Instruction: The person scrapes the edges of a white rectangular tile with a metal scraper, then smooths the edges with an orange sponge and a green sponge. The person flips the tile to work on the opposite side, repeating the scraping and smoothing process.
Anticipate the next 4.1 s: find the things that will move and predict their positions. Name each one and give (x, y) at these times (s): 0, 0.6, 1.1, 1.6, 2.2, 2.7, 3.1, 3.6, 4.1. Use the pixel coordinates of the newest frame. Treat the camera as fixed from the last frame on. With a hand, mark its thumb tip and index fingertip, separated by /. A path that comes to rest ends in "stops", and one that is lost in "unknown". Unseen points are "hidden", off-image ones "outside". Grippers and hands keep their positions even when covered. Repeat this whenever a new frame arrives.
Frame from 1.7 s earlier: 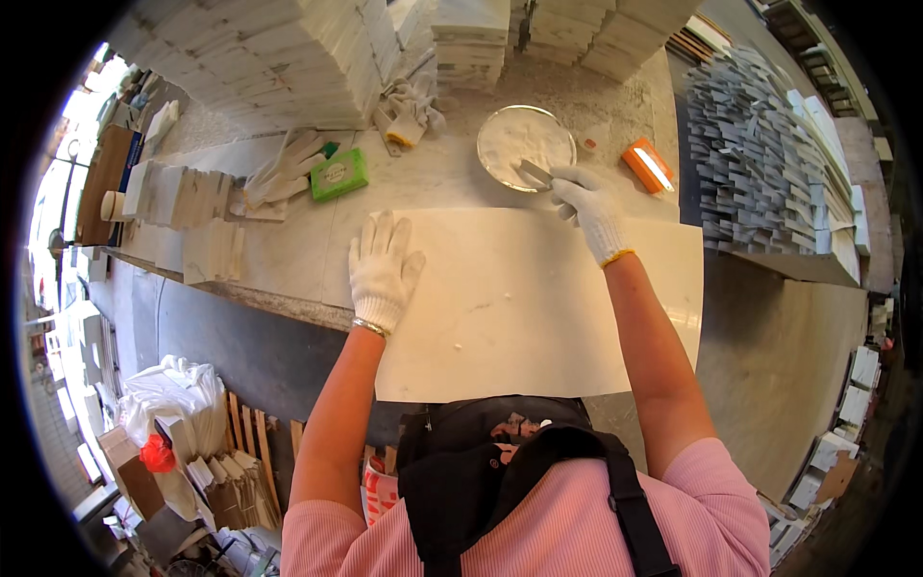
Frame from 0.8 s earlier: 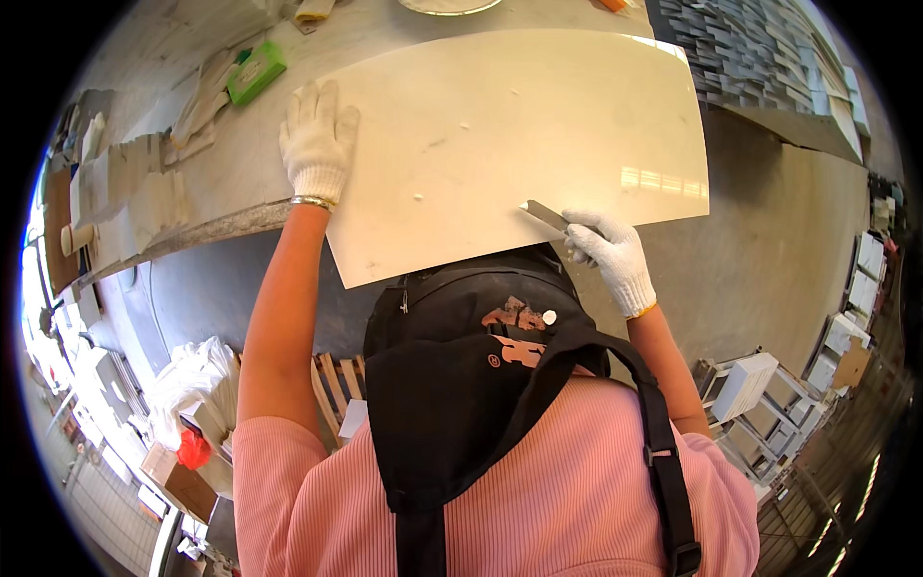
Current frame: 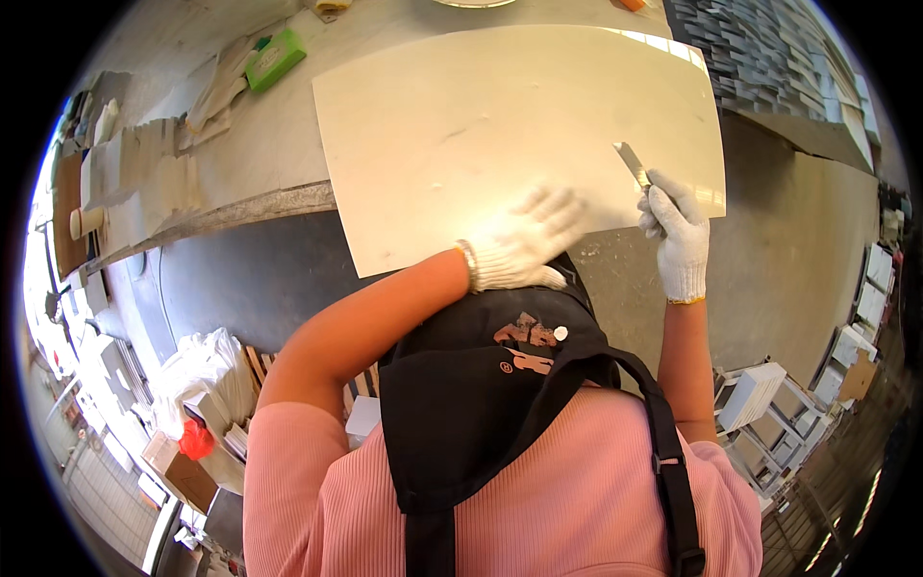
metal scraper blade: (633, 166) (510, 197) (463, 206) (457, 197) (530, 11) (502, 3) outside (413, 130) (389, 190)
left hand: (558, 283)/(579, 227) (429, 282)/(446, 280) (374, 272)/(392, 273) (376, 271)/(393, 274) (381, 269)/(392, 270) (370, 258)/(382, 260) (374, 256)/(385, 257) (377, 250)/(390, 248) (376, 255)/(389, 247)
right hand: (656, 192)/(648, 176) (546, 204)/(534, 193) (495, 210)/(484, 201) (491, 200)/(480, 184) (558, 20)/(552, 18) (525, 2)/(520, 3) outside (444, 122)/(438, 119) (411, 179)/(409, 175)

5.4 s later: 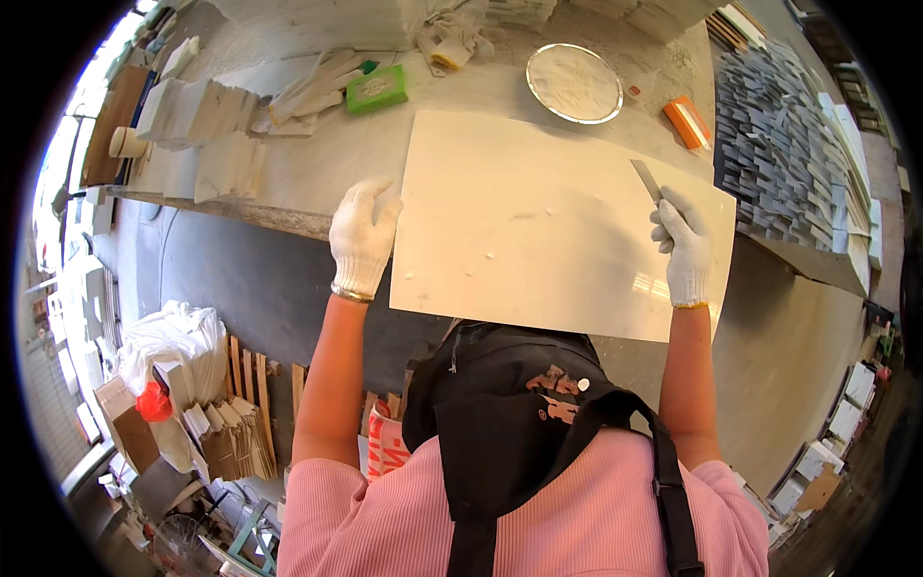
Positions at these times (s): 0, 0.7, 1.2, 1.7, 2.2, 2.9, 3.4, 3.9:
metal scraper blade: (648, 182) (616, 131) (595, 116) (588, 111) (579, 106) (714, 227) (698, 352) (696, 348)
left hand: (395, 200)/(384, 182) (404, 174)/(397, 153) (405, 172)/(397, 147) (392, 175)/(393, 148) (389, 176)/(392, 150) (379, 164)/(384, 144) (377, 157)/(383, 136) (384, 153)/(381, 136)
right hand: (667, 203)/(662, 193) (638, 146)/(630, 142) (620, 127)/(614, 121) (612, 122)/(606, 117) (602, 118)/(594, 116) (728, 255)/(721, 242) (700, 375)/(698, 365) (701, 372)/(698, 361)

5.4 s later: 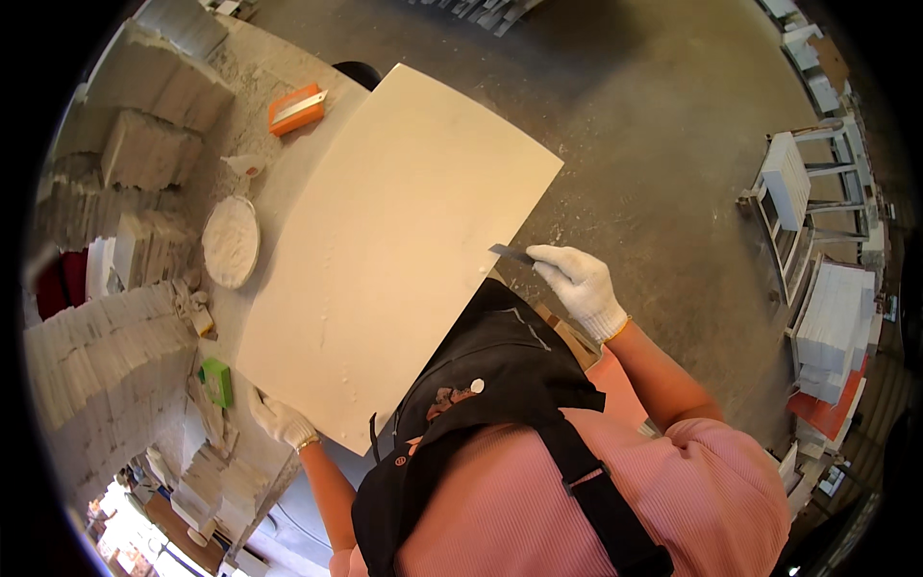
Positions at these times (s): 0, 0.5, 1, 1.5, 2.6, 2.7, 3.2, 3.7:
metal scraper blade: (513, 255) (510, 241) (515, 238) (468, 206) (309, 167) (277, 201) (257, 225) (253, 230)
right hand: (540, 268)/(535, 252) (537, 255)/(530, 242) (543, 242)/(534, 227) (484, 204)/(484, 209) (326, 145)/(327, 147) (292, 179)/(293, 179) (263, 208)/(266, 205) (259, 214)/(263, 212)

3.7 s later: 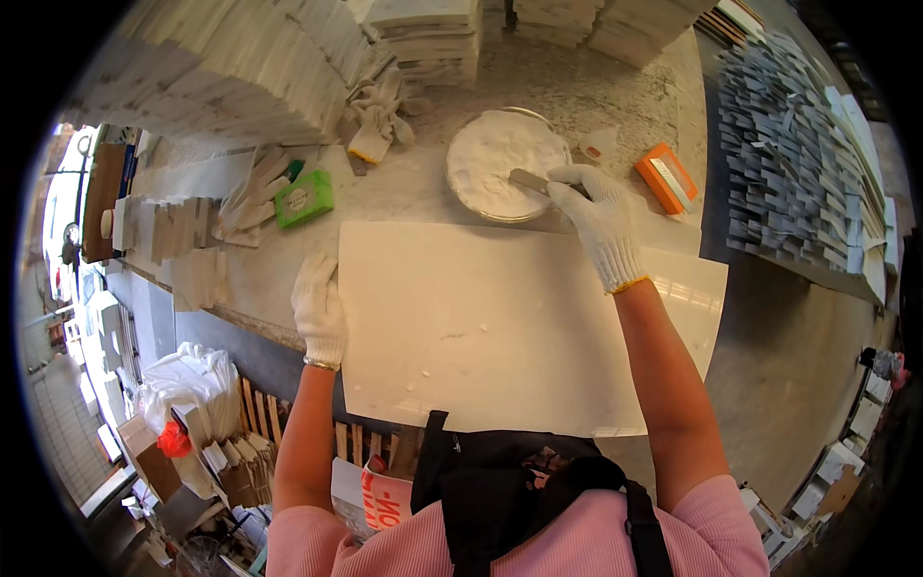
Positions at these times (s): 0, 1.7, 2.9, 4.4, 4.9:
metal scraper blade: (529, 180) (716, 312) (710, 341) (712, 323) (713, 315)
right hand: (557, 188)/(553, 183) (727, 335)/(722, 325) (718, 364)/(713, 354) (720, 345)/(716, 336) (723, 337)/(718, 329)

